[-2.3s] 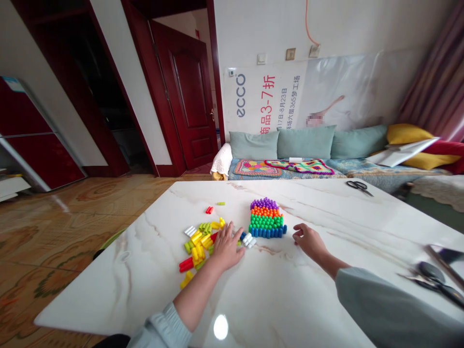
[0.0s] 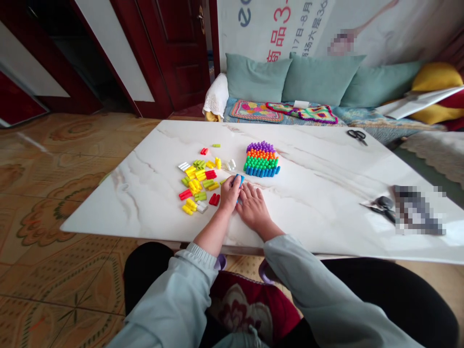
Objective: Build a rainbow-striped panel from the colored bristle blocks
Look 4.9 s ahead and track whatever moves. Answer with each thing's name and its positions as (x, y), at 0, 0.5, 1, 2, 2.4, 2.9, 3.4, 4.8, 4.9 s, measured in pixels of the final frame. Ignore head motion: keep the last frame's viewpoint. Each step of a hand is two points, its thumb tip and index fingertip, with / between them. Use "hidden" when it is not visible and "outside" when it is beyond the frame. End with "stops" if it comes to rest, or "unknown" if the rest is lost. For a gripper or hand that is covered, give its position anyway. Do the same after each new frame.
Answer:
blue bristle block: (241, 179) (245, 185) (252, 198) (282, 173) (280, 169) stops
blue bristle block: hidden hidden hidden hidden hidden (241, 193) (246, 186) (248, 168) (248, 168)
left hand: (240, 176)/(239, 186) (243, 179)/(242, 192) (248, 195)/(246, 197) (247, 190)/(244, 197) (232, 183)/(240, 184) (238, 185)/(243, 184) (245, 190)/(245, 192) stops
right hand: (236, 204)/(238, 189) (255, 193)/(254, 181) (254, 201)/(249, 199) (282, 175)/(281, 172) (255, 194)/(252, 186) (239, 198)/(236, 195) (247, 191)/(246, 189) (247, 189)/(240, 185) (247, 189)/(241, 185)

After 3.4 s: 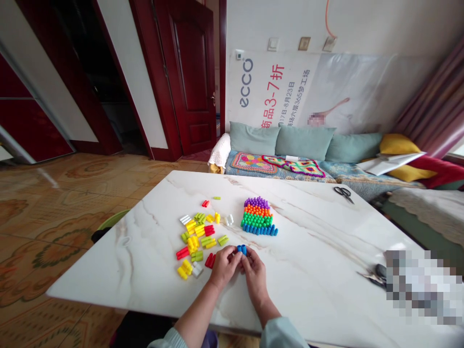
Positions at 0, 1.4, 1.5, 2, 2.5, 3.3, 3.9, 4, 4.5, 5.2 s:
blue bristle block: (241, 249) (244, 228) stops
blue bristle block: hidden hidden hidden hidden (227, 275) (251, 233) stops
left hand: (241, 253)/(241, 254) (239, 250)/(240, 250) (239, 250)/(240, 250) (235, 247)/(239, 248) (224, 243)/(231, 242) (232, 245)/(236, 247) stops
right hand: (243, 255)/(242, 250) (243, 249)/(237, 244) (243, 249)/(237, 245) (245, 248)/(241, 239) (231, 282)/(222, 269) (255, 238)/(253, 233) (251, 242)/(248, 242) (251, 243)/(248, 239) (254, 244)/(251, 239) (258, 244)/(259, 235)

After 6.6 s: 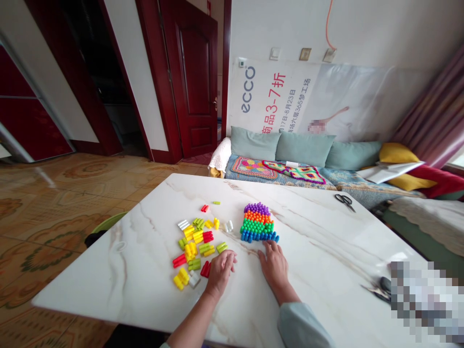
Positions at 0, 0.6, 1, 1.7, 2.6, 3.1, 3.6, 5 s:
small red bristle block: (204, 208) (204, 208) (204, 208) (204, 208) (212, 208) (215, 208) (212, 220) hidden
left hand: (233, 253)/(237, 256) (236, 256)/(237, 259) (208, 285)/(208, 263) (190, 227)/(187, 221) (218, 205)/(215, 199) (221, 207)/(218, 204) (218, 226)/(215, 226) (209, 229)/(215, 224)
right hand: (262, 250)/(261, 242) (258, 263)/(254, 252) stops

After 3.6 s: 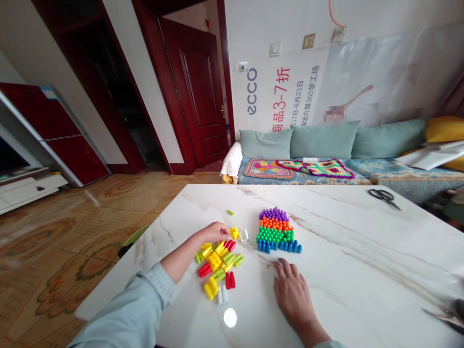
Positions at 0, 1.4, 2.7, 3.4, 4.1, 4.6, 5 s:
yellow bristle block: (211, 288) (211, 288) (222, 271) (219, 269) (233, 265) (263, 293) (281, 285)
red bristle block: (230, 279) (230, 279) (230, 279) (230, 279) (230, 279) (230, 279) (241, 249)
white bristle block: (222, 294) (222, 294) (222, 294) (222, 294) (222, 294) (222, 294) (233, 264)
left hand: (231, 237)/(229, 236) (222, 241)/(227, 236) (223, 277)/(233, 261) (220, 273)/(219, 256) (234, 266)/(233, 261) (263, 294)/(265, 290) (260, 283)/(258, 260)
right hand: (280, 277)/(275, 265) (280, 276)/(275, 265) (273, 283)/(266, 262) (264, 294)/(258, 269) (263, 293)/(259, 269) (270, 297)/(269, 295) (288, 286)/(288, 283)

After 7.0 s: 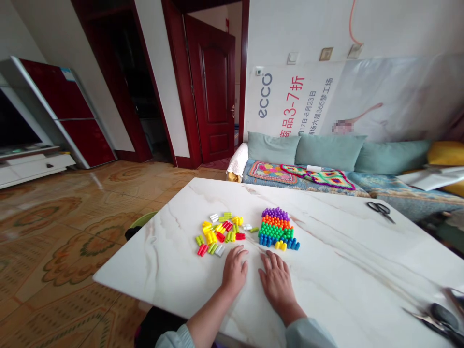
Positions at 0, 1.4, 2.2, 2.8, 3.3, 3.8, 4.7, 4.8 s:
yellow bristle block: hidden (232, 250) (256, 267) (244, 258) (255, 264) (294, 251) stops
yellow bristle block: hidden (223, 253) (249, 273) (236, 262) (241, 265) stops
lime green bristle block: hidden hidden (258, 268) (254, 252) (242, 245) stops
left hand: (243, 261)/(248, 250) (223, 253)/(228, 247) (246, 277)/(253, 268) (241, 262)/(240, 256) (244, 265)/(244, 258) (246, 264)/(246, 261) (247, 270)/(249, 265) (247, 270)/(249, 265)
right hand: (263, 268)/(262, 256) (262, 269)/(262, 253) (260, 273)/(255, 260) (256, 258)/(254, 256) (260, 261)/(260, 262) (301, 256)/(299, 251) (288, 265)/(285, 259) (284, 266)/(281, 262)

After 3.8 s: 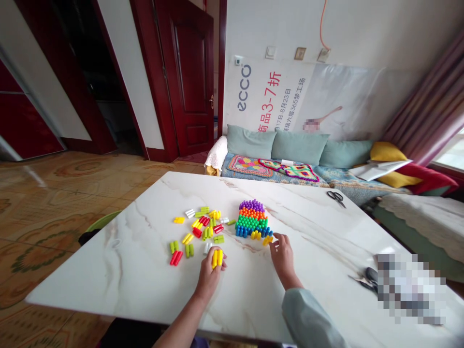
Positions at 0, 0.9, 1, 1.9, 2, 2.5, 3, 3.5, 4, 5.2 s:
yellow bristle block: (218, 258) (220, 259) (220, 259) (225, 264) (229, 262) (245, 240) (240, 237) stops
yellow bristle block: (188, 239) (188, 239) (188, 239) (188, 239) (188, 239) (188, 239) (188, 239) (188, 239) hidden (228, 262)
left hand: (222, 257)/(222, 254) (223, 262)/(225, 257) (223, 263)/(226, 258) (225, 269)/(231, 251) (227, 267)/(232, 252) (228, 263)/(231, 252) (227, 261)/(231, 252) (224, 262)/(230, 256) (199, 227)/(193, 219) (225, 266)/(228, 253)
right hand: (274, 243)/(272, 239) (262, 253)/(260, 248) (258, 255)/(256, 250) (232, 269)/(223, 259) (236, 265)/(230, 258) (250, 243)/(246, 239) (241, 252)/(234, 244) (236, 263)/(233, 248) (236, 262)/(234, 248) (234, 265)/(228, 255)

